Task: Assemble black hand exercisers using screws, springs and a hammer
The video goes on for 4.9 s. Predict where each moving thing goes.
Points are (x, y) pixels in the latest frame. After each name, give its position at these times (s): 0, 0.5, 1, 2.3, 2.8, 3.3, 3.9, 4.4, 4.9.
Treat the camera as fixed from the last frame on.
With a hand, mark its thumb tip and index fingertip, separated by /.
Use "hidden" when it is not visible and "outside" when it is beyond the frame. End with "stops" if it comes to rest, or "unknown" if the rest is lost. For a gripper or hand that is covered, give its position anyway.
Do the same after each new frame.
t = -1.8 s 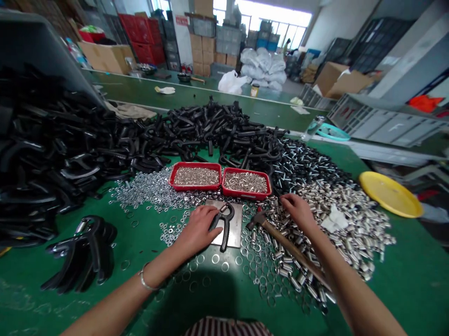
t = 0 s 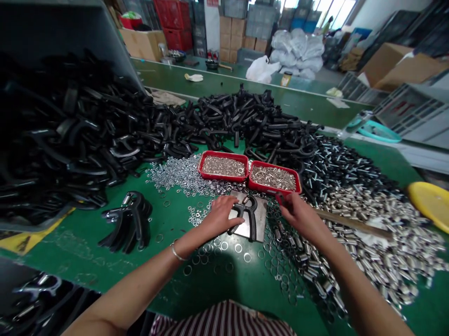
wooden-handled claw hammer: (340, 220) (340, 220) (340, 220) (340, 220) (340, 219) (303, 236) (287, 228) (297, 236) (296, 234)
red-handled screwdriver: (281, 198) hidden hidden hidden (286, 213) stops
left hand: (242, 218)/(240, 203) (216, 163)/(217, 165) (225, 163)/(225, 164) (227, 174)/(230, 175) (219, 163)/(218, 164) (234, 165)/(236, 165) (244, 190)/(246, 191) (247, 193)/(248, 194) (248, 197)/(246, 193)
right hand: (280, 209)/(282, 207) (235, 168)/(235, 170) (235, 163)/(235, 164) (251, 212)/(246, 210) (318, 215)/(318, 211) (295, 233)/(292, 234) (270, 219)/(273, 225) (283, 217)/(284, 226) (281, 215)/(279, 223)

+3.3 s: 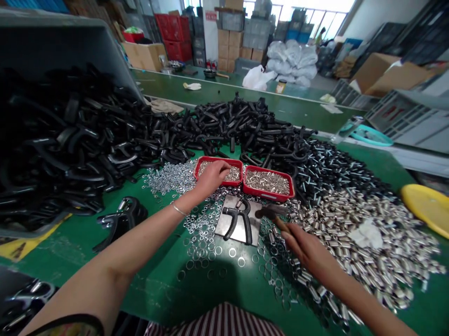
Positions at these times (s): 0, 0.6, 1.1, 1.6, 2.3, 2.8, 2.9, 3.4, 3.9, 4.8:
wooden-handled claw hammer: (293, 239) (279, 231) (288, 240) (287, 237) (275, 218) (273, 217) (277, 219) (262, 233) (264, 237) (264, 237)
black hand exerciser: (240, 218) (239, 221) (241, 218) (240, 219) (240, 220) (240, 222) (242, 221) (121, 223) (124, 215) (124, 215)
left hand: (227, 170)/(230, 170) (238, 194)/(240, 195) (242, 196)/(243, 198) (242, 201)/(241, 197) (238, 214)/(233, 208) (237, 225)/(232, 219) (232, 223)/(229, 220) (108, 225)/(100, 224) (171, 197)/(174, 201) (244, 227)/(245, 226)
right hand: (286, 236)/(284, 237) (262, 223)/(266, 228) (275, 221)/(277, 230) (274, 218)/(272, 226) (259, 209)/(263, 216) (258, 208)/(263, 215) (260, 210)/(265, 221) (251, 231)/(248, 220) (287, 230)/(280, 222) (283, 210)/(282, 209)

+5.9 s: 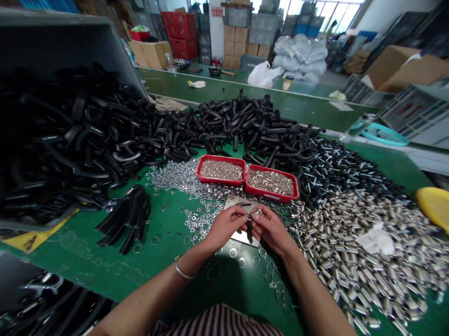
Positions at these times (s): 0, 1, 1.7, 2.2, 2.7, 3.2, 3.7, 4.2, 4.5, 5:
black exerciser handle with spring mount: hidden (160, 160) (223, 218) (239, 244) (197, 206) (172, 213) (221, 224) (233, 225) (244, 218) (248, 214)
silver metal spring: (255, 214) (247, 212) (256, 214) (251, 222) (196, 190) (155, 192) (218, 206) (231, 205) (240, 192) (244, 189)
left hand: (250, 218)/(248, 216) (164, 154)/(164, 154) (229, 216)/(231, 204) (249, 246)/(253, 225) (202, 191)/(203, 194) (170, 193)/(176, 199) (226, 209)/(227, 209) (240, 211)/(243, 210) (248, 198)/(247, 202) (251, 191)/(253, 197)
right hand: (254, 214)/(254, 213) (248, 218)/(247, 206) (255, 214)/(255, 209) (251, 222)/(250, 219) (225, 201)/(223, 200) (181, 239)/(183, 240) (234, 214)/(232, 217) (241, 228)/(240, 219) (297, 210)/(294, 205) (314, 204)/(314, 196)

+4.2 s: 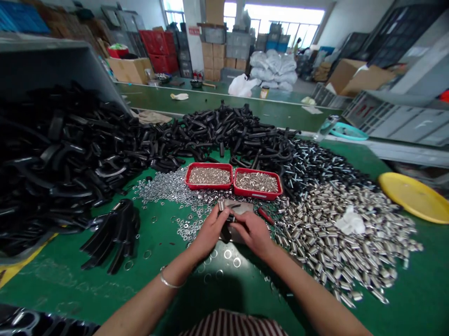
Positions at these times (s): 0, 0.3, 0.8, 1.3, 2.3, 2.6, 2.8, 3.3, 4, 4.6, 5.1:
wooden-handled claw hammer: (261, 235) (261, 235) (261, 235) (261, 235) (261, 235) (261, 235) (261, 235) (261, 235) (280, 231) (292, 253) (291, 253)
black exerciser handle with spring mount: (226, 226) (236, 218) (239, 214) (231, 218) (226, 215) (228, 216) (229, 220) (228, 219) (222, 221) (227, 216) (227, 216)
silver metal spring: (221, 205) (229, 193) (233, 190) (224, 194) (223, 198) (224, 202) (226, 207) (221, 209) (230, 209) (244, 214) (244, 214)
left hand: (230, 210)/(233, 210) (236, 198)/(236, 202) (239, 192)/(242, 197) (232, 196)/(236, 202) (230, 202)/(230, 207) (230, 205)/(231, 209) (231, 208)/(231, 210) (226, 210)/(228, 214) (231, 214)/(229, 217) (245, 182)/(245, 183) (243, 179)/(243, 181)
right hand: (233, 226)/(231, 219) (283, 205)/(280, 201) (296, 197)/(296, 190) (247, 211)/(248, 206) (234, 217)/(236, 221) (234, 218)/(232, 226) (236, 216)/(233, 233) (233, 221)/(232, 231) (271, 226)/(273, 222) (288, 236)/(289, 233) (287, 236)/(284, 231)

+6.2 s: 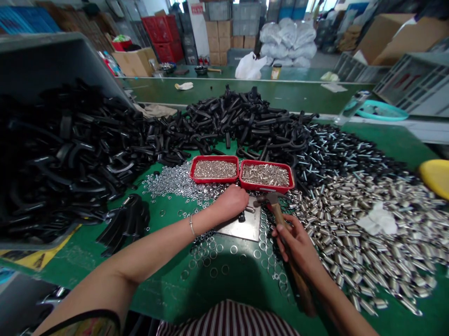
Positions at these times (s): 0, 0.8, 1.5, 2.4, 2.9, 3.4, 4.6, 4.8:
wooden-handled claw hammer: (287, 243) (285, 229) (287, 232) stops
black exerciser handle with spring mount: (237, 216) (234, 210) (247, 231) (244, 234) (246, 237) (243, 237) (233, 210) (233, 210)
black curved exerciser handle: hidden hidden hidden (226, 223) (230, 223) (237, 219) stops
left hand: (247, 201)/(244, 202) (244, 217)/(231, 189) (217, 149)/(221, 148) (233, 204)/(235, 212) (240, 211)/(239, 218) (242, 228)/(236, 216) (251, 169)/(250, 170) (253, 168)/(253, 168)
right hand: (279, 225)/(279, 218) (271, 214)/(267, 205) (251, 205)/(249, 211) (246, 210)/(250, 216) (245, 210)/(249, 217) (244, 219)/(241, 223) (260, 171)/(259, 172) (264, 168)/(260, 169)

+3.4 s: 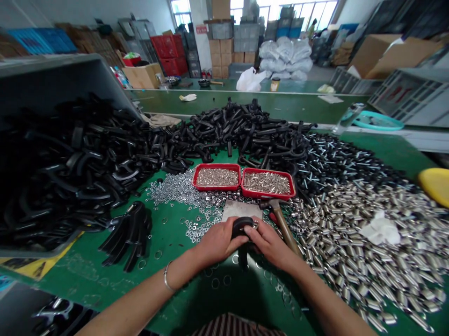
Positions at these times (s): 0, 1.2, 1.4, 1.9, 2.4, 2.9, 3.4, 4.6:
wooden-handled claw hammer: (290, 240) (290, 240) (290, 240) (290, 240) (290, 240) (299, 252) (291, 245) (340, 240)
black exerciser handle with spring mount: (245, 246) (235, 218) (235, 218) (242, 224) (244, 226) (244, 228) (244, 227) (248, 233)
silver metal spring: (255, 223) (250, 217) (250, 217) (249, 218) (250, 217) (250, 219) (249, 218) (239, 210)
left hand: (244, 236)/(238, 224) (253, 178)/(252, 179) (254, 177)/(254, 177) (243, 213)/(240, 216) (245, 215)/(241, 218) (243, 231)/(245, 218) (243, 232)/(247, 219) (235, 223)/(233, 213)
right hand: (246, 228)/(244, 231) (262, 180)/(260, 181) (265, 177)/(261, 178) (259, 212)/(259, 215) (256, 210)/(257, 212) (280, 223)/(291, 224) (279, 233)/(280, 231) (282, 225)/(286, 226)

